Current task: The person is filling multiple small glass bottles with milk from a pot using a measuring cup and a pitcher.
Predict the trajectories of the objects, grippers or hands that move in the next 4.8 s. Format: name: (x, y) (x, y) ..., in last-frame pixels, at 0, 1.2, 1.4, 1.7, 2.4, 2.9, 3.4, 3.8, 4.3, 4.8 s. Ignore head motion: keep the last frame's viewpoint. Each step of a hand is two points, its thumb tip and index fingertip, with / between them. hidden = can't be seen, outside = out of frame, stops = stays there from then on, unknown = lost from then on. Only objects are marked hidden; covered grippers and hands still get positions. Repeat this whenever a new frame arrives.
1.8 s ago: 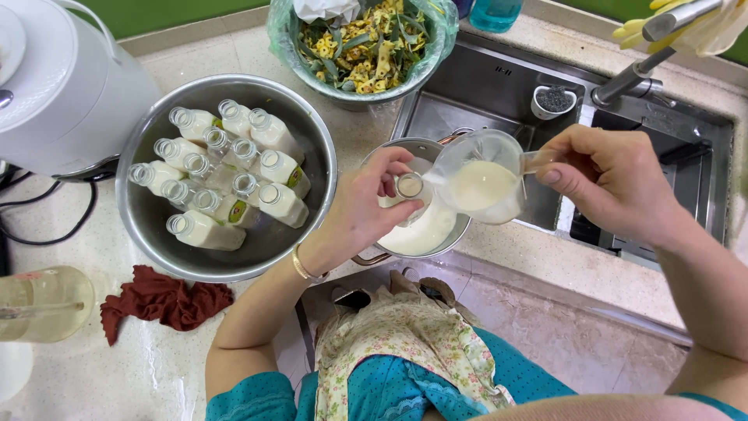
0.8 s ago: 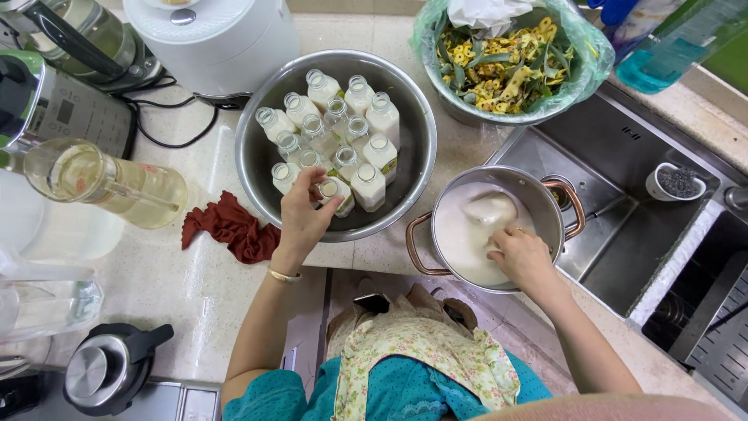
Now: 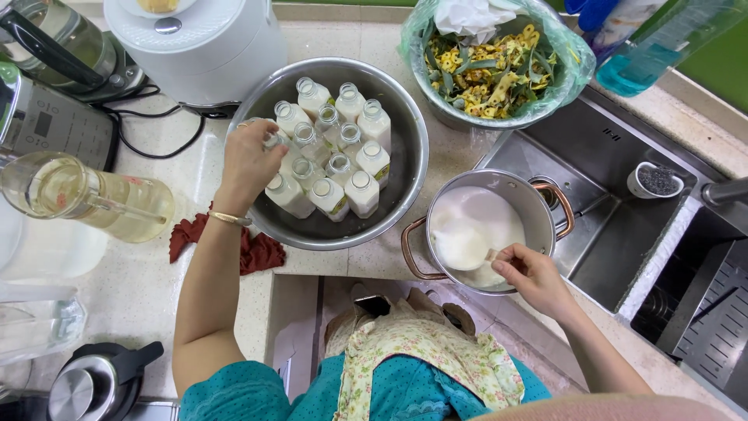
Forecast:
clear plastic measuring cup: (464, 248) (576, 225) (579, 228) (586, 230) (595, 239) (595, 244) (569, 236) (473, 244) stops
small glass bottle: (277, 147) (501, 209) (506, 214) (509, 217) (511, 225) (511, 231) (496, 207) (369, 28) (329, 74) (330, 85)
left hand: (287, 149)/(278, 133) (509, 225)/(523, 171) (512, 231)/(529, 180) (515, 235)/(533, 184) (515, 245)/(538, 194) (514, 249)/(538, 200) (496, 203)/(506, 148) outside (334, 57)/(321, 41) (258, 133)/(244, 112)
right hand: (495, 267)/(499, 268) (648, 249)/(660, 234) (645, 248)/(658, 236) (647, 247)/(660, 232) (637, 248)/(659, 234) (631, 253)/(653, 237) (633, 252)/(630, 244) (489, 257)/(499, 252) (489, 255)/(500, 253) (489, 260)/(501, 259)

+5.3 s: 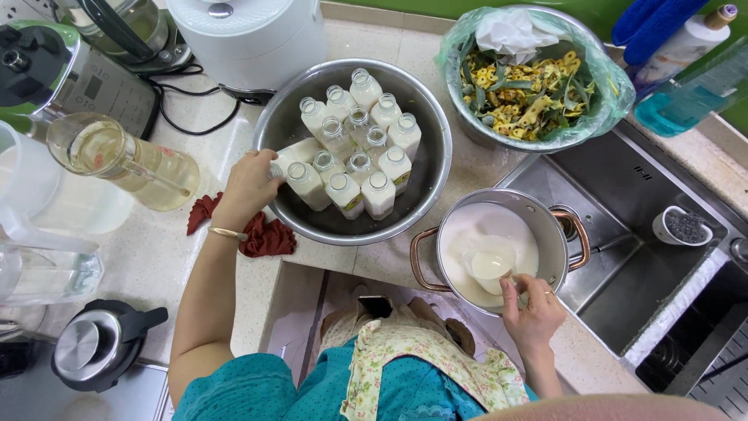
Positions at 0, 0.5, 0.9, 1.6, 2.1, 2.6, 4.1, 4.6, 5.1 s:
clear plastic measuring cup: (491, 262) (498, 260) (501, 243) (486, 264) (556, 232) (607, 243) (638, 256) (605, 240) (508, 237)
small glass bottle: (294, 158) (316, 142) (318, 144) stops
small glass bottle: (335, 137) (335, 137) (345, 143) (343, 123) (442, 151) (536, 219) (541, 234) (520, 215) (361, 99)
left hand: (279, 181)/(276, 157) (323, 143)/(317, 129) (347, 145)/(337, 120) (344, 115)/(333, 89) (448, 139)/(449, 103) (539, 238)/(562, 189) (546, 254)/(579, 206) (521, 217)/(539, 165) (369, 84)/(356, 40)
right hand: (505, 280)/(518, 280) (510, 279)/(524, 276) (510, 270)/(517, 259) (515, 293)/(523, 291) (606, 267)/(604, 263) (683, 272)/(692, 275) (681, 270)/(710, 269) (686, 263)/(670, 269) (511, 270)/(521, 258)

